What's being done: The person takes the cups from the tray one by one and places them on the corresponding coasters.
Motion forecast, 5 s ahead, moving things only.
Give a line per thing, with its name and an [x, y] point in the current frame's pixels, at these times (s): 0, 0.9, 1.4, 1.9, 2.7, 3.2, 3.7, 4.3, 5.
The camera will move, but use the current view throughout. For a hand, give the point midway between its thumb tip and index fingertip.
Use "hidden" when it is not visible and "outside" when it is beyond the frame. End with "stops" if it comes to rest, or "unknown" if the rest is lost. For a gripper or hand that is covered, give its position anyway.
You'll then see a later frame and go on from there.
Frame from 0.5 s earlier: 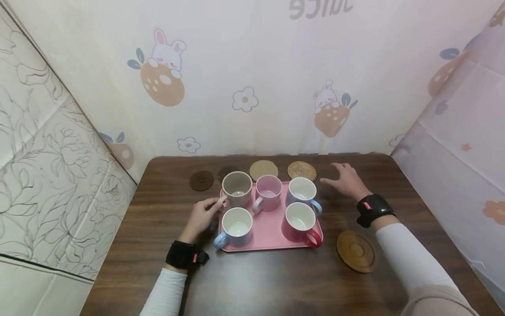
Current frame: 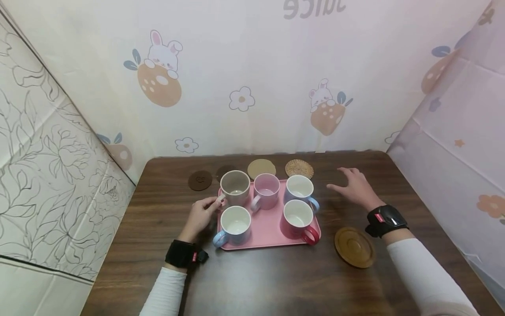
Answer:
round brown wooden coaster: [354, 247] [354, 247] [354, 247] [353, 247] [351, 242] [352, 239] [355, 215] [348, 190] [336, 172]
right hand: [342, 178] [350, 207] [348, 222] [343, 230] [349, 240] [350, 236] [354, 211] [348, 189] [337, 170]

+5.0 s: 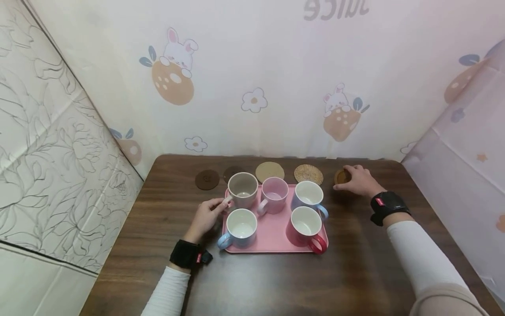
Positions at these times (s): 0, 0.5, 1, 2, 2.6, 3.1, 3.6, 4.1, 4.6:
right hand: [348, 177] [341, 178] [340, 179] [343, 169] [341, 169] [335, 191] [329, 208] stops

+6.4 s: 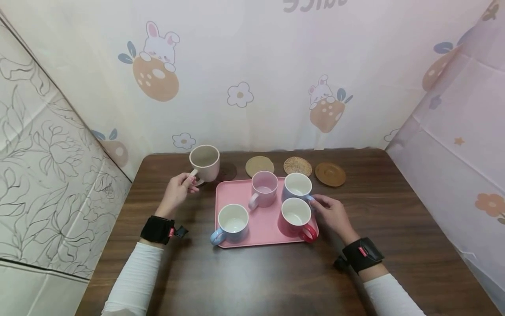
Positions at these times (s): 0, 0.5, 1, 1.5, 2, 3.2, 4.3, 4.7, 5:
beige mug: [205, 163] [195, 162] [194, 166] stops
light blue mug: [234, 223] [234, 223] [234, 223] [234, 223] [234, 223] [234, 223] [233, 221] [230, 209] [226, 192]
left hand: [201, 178] [193, 175] [191, 178] [190, 179] [182, 182] [224, 237] [224, 236] [220, 223] [217, 207]

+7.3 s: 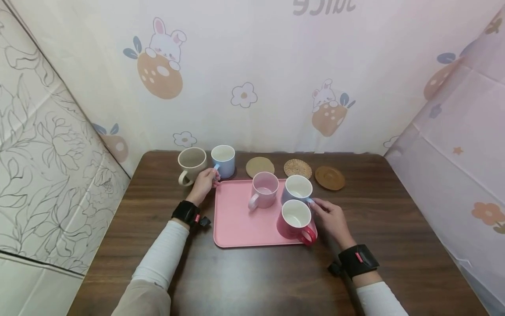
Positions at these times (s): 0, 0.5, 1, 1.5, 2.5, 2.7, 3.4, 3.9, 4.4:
left hand: [223, 173] [224, 172] [221, 176] [228, 175] [263, 198] [263, 201] [263, 204] [261, 203] [258, 194]

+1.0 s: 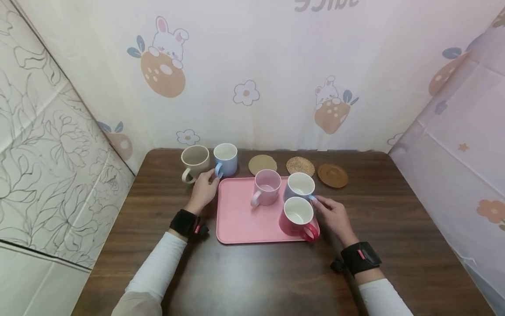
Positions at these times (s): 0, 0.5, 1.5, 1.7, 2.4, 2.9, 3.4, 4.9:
pink mug: [267, 187] [267, 187] [267, 187] [267, 186] [266, 186] [266, 187] [263, 178] [263, 156]
left hand: [223, 173] [231, 172] [265, 196] [265, 199] [266, 201] [263, 200] [260, 191] [263, 168]

